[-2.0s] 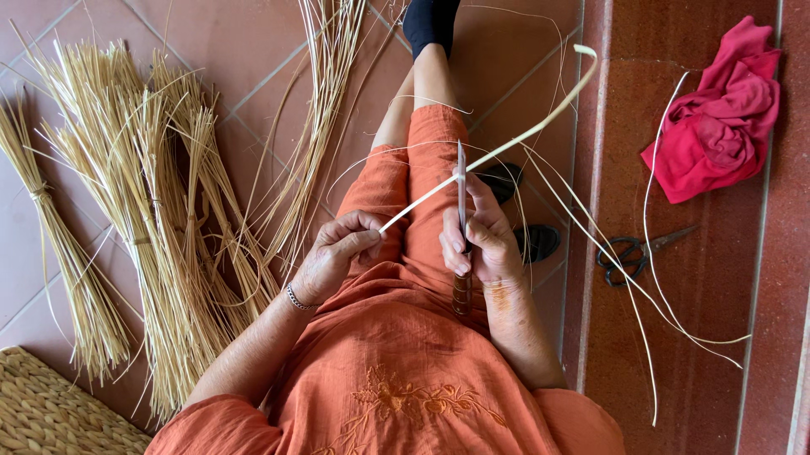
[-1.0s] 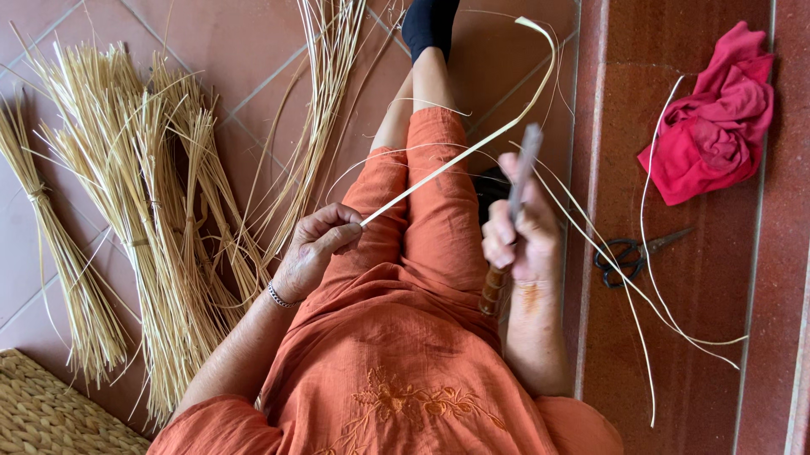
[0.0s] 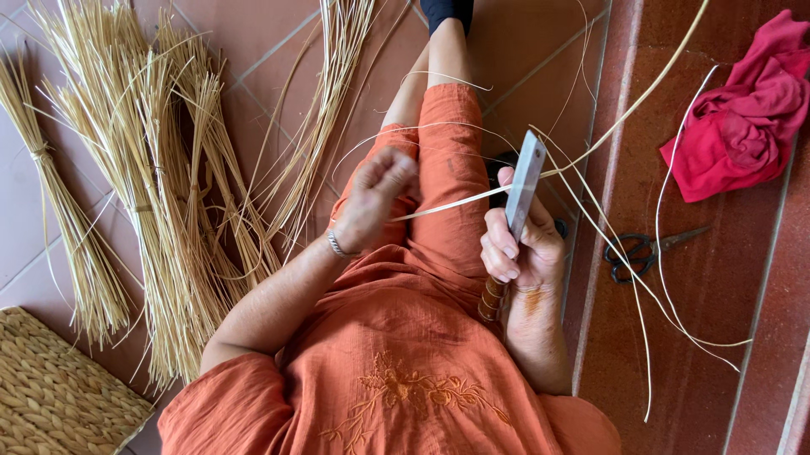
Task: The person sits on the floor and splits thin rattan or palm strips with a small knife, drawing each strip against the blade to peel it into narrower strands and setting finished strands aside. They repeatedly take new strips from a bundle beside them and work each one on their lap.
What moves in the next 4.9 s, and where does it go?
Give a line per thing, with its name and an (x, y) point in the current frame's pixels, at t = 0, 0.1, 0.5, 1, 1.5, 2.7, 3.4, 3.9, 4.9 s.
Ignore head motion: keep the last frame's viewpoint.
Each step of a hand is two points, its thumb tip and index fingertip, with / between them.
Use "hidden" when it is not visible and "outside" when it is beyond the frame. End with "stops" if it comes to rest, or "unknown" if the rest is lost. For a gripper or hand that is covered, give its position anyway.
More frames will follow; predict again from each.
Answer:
knife with wooden handle: (514, 225) (512, 224) (489, 225) (480, 227) (505, 234) (668, 207) (509, 227) (595, 188) (493, 217)
long pale rattan strip: (576, 162) (566, 173) (568, 133) (537, 122) (558, 194) (466, 32) (617, 136) (449, 187) (462, 154)
left hand: (404, 165)/(409, 174) (384, 150)/(385, 163) (422, 205)/(421, 203) (447, 207)/(448, 197) (421, 203)/(424, 198) (351, 109)/(343, 99) (428, 170)/(432, 169) (349, 187)/(358, 187) (418, 166)/(415, 169)
right hand: (530, 224)/(504, 175) (526, 223)/(500, 174) (502, 224)/(483, 166) (494, 217)/(480, 164) (511, 220)/(493, 180) (701, 198)/(695, 157) (510, 174)/(490, 146) (619, 164)/(602, 133) (495, 174)/(477, 147)

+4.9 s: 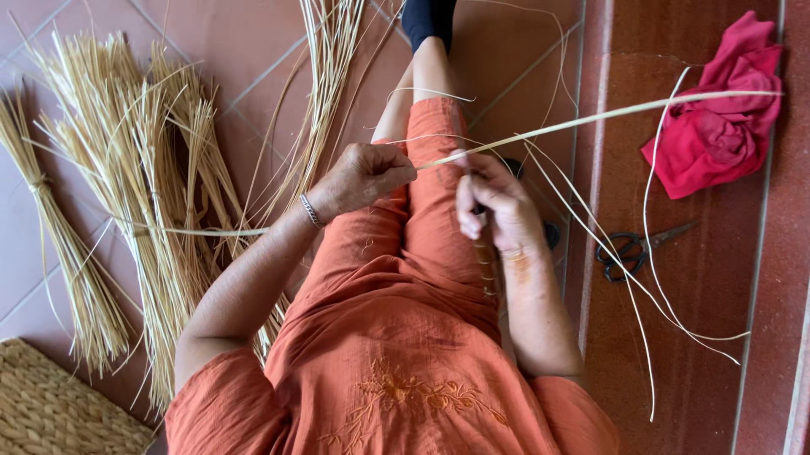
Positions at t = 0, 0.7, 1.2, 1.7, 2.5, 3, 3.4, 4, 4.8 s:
knife with wooden handle: (481, 221) (632, 187) (703, 301) (653, 327) (555, 275) (549, 239) (582, 211) (606, 226) (551, 195)
long pale rattan strip: (443, 161) (517, 144) (765, 275) (710, 307) (652, 221) stops
thin curved rattan strip: (437, 135) (437, 135) (437, 135) (437, 135) (437, 135) (511, 137) (509, 187) (526, 133) (523, 179)
left hand: (407, 176)/(404, 179) (282, 185)/(284, 184) (325, 172)/(324, 172) (385, 181)/(385, 180) (395, 199)/(396, 199) (491, 234)/(496, 240) (390, 217)/(393, 222) (356, 150)/(359, 145) (465, 195)/(467, 190)
right hand: (480, 180)/(461, 155) (661, 154)/(652, 134) (763, 270)/(758, 256) (699, 296)/(683, 287) (534, 250)/(536, 244) (525, 225)/(532, 210) (563, 195)/(575, 188) (592, 210)/(599, 195) (561, 236)/(554, 209)

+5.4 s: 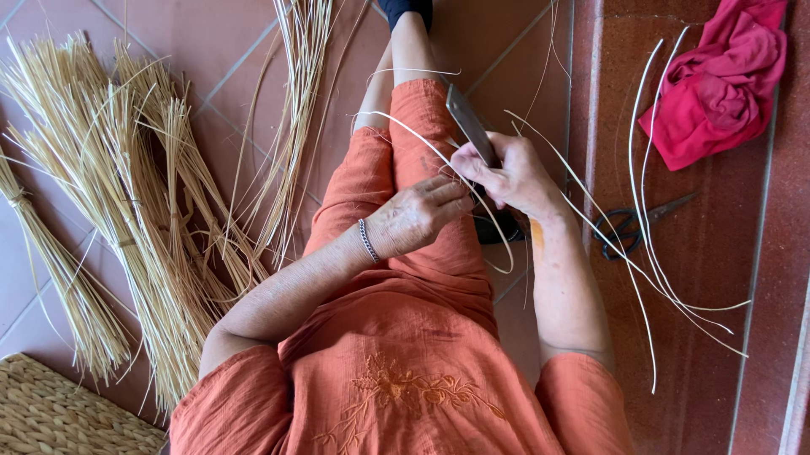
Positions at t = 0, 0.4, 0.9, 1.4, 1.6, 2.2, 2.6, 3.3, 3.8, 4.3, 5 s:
knife with wooden handle: (481, 152) (470, 137) (663, 109) (646, 178) (619, 222) (604, 251) (706, 318) (677, 302) (559, 218) (465, 233) (461, 217)
thin curved rattan strip: (456, 171) (464, 179) (650, 69) (599, 130) (560, 167) (549, 190) (729, 230) (656, 239) (495, 214) (486, 101) (456, 147)
left hand: (444, 214)/(468, 202) (451, 234)/(463, 229) (354, 201)/(359, 203) (352, 152)/(356, 118) (398, 142)/(409, 111) (427, 110)/(440, 112) (359, 89)/(369, 90) (498, 72)/(497, 60) (483, 203)/(481, 195) (386, 188)/(387, 183) (332, 218)/(335, 214)
right hand: (458, 161)/(459, 164) (448, 153)/(454, 155) (648, 73)/(648, 85) (617, 184)/(615, 183) (591, 237)/(587, 232) (577, 260)/(578, 262) (709, 310)/(701, 308) (641, 294)/(654, 283) (526, 227)/(530, 208) (472, 208)/(457, 161) (459, 190)/(435, 156)

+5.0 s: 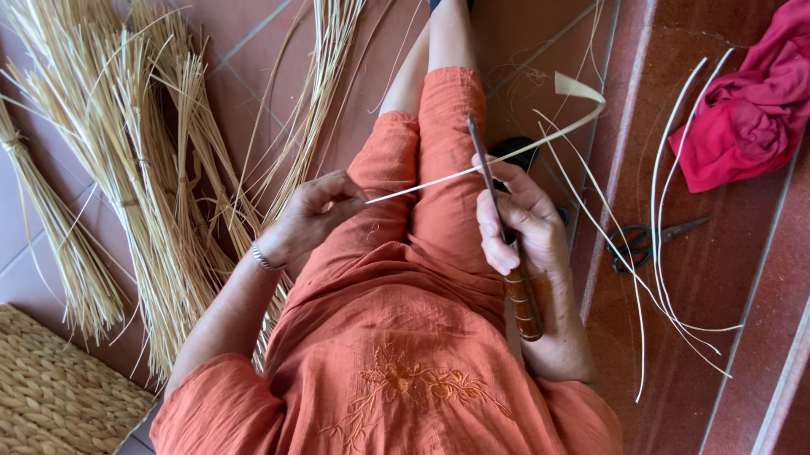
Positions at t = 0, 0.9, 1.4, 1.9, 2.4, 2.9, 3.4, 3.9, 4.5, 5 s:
knife with wooden handle: (502, 227) (647, 195) (517, 212) (429, 211) (484, 212) (458, 230) (569, 218) (673, 207) (500, 223) (707, 279)
thin curved rattan strip: (506, 157) (460, 150) (223, 120) (378, 154) (503, 159) (492, 152) (510, 151) (324, 144) (561, 225) (720, 296)
left hand: (361, 209)/(364, 206) (256, 198)/(260, 197) (171, 113)/(152, 122) (355, 159)/(358, 160) (385, 151)/(387, 125) (412, 181)/(422, 172) (343, 186)/(349, 183) (299, 160)/(305, 154) (433, 201)/(453, 194) (469, 206)/(496, 200)
right hand: (504, 201)/(482, 163) (688, 174)/(689, 123) (527, 188)/(507, 140) (424, 185)/(406, 136) (487, 179)/(460, 138) (455, 203)/(436, 165) (586, 189)/(575, 132) (707, 183)/(726, 130) (472, 217)/(498, 198) (683, 252)/(697, 259)

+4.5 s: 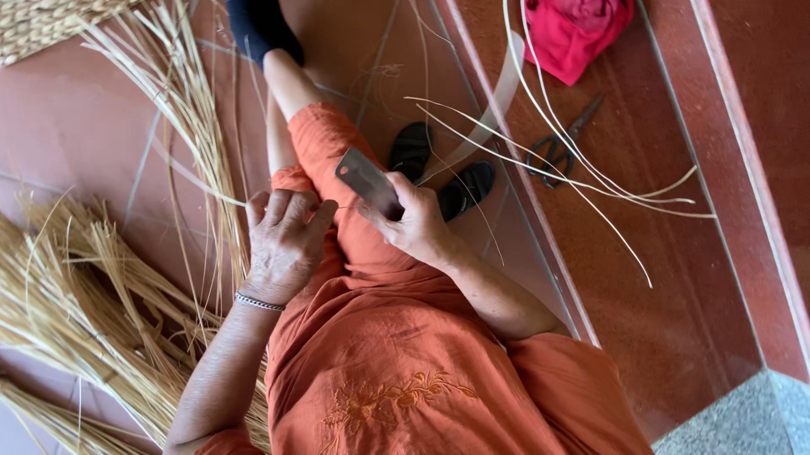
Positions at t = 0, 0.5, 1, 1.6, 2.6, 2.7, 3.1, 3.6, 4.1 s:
knife with wooden handle: (386, 200) (605, 139) (615, 186) (557, 186) (585, 96) (581, 94) (568, 92) (582, 87) (516, 108)
thin curved rattan strip: (437, 171) (625, 147) (623, 199) (613, 196) hidden hidden hidden hidden hidden
small bunch of split rattan strips: (570, 181) (570, 181) (570, 181) (581, 188) (582, 126) (577, 124) (572, 120) (577, 120) (528, 78)
left hand: (319, 216)/(331, 200) (356, 201)/(371, 184) (363, 213)/(367, 205) (360, 217)/(363, 210) (331, 205)/(335, 199) (326, 205)/(328, 198) (325, 198)/(326, 192) (314, 189)/(317, 186) (188, 183)/(188, 179)
right hand: (360, 210)/(369, 181) (572, 129)/(587, 128) (594, 179)/(618, 178) (529, 174)/(543, 154) (565, 92)/(586, 87) (560, 95)/(578, 89) (551, 85)/(570, 76) (558, 81)/(575, 65) (505, 62)/(503, 58)

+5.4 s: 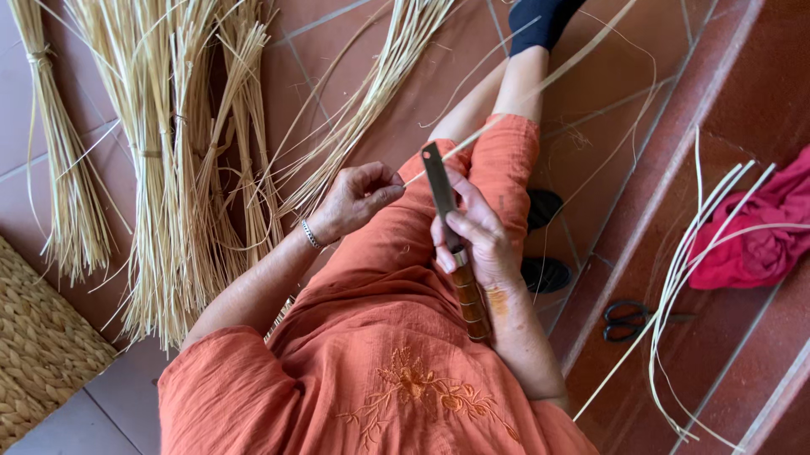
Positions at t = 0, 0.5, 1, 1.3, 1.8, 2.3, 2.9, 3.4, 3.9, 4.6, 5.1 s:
knife with wooden handle: (454, 240) (446, 281) (501, 277) (551, 274) (628, 279) (640, 274) (481, 263) (546, 245) (550, 235) (461, 241) (487, 259)
long straight rattan strip: (487, 126) (498, 186) (506, 200) (486, 206) (445, 203) (342, 149) (510, 183) (531, 183) (561, 171) (379, 188) hidden
left hand: (400, 190)/(399, 188) (402, 232)/(398, 226) (362, 235)/(360, 231) (317, 225)/(315, 221) (279, 200)/(278, 194) (316, 170)/(312, 168) (411, 215)/(415, 211) (344, 242)/(349, 235) (356, 222)/(359, 217) (430, 181)/(442, 157) (200, 23)/(202, 6)
right hand: (453, 215)/(443, 174) (440, 254)/(425, 221) (508, 247)/(494, 204) (566, 251)/(566, 198) (661, 259)/(672, 207) (675, 253)/(687, 207) (485, 231)/(475, 192) (559, 217)/(553, 165) (571, 213)/(584, 160) (481, 210)/(470, 156) (499, 237)/(492, 175)

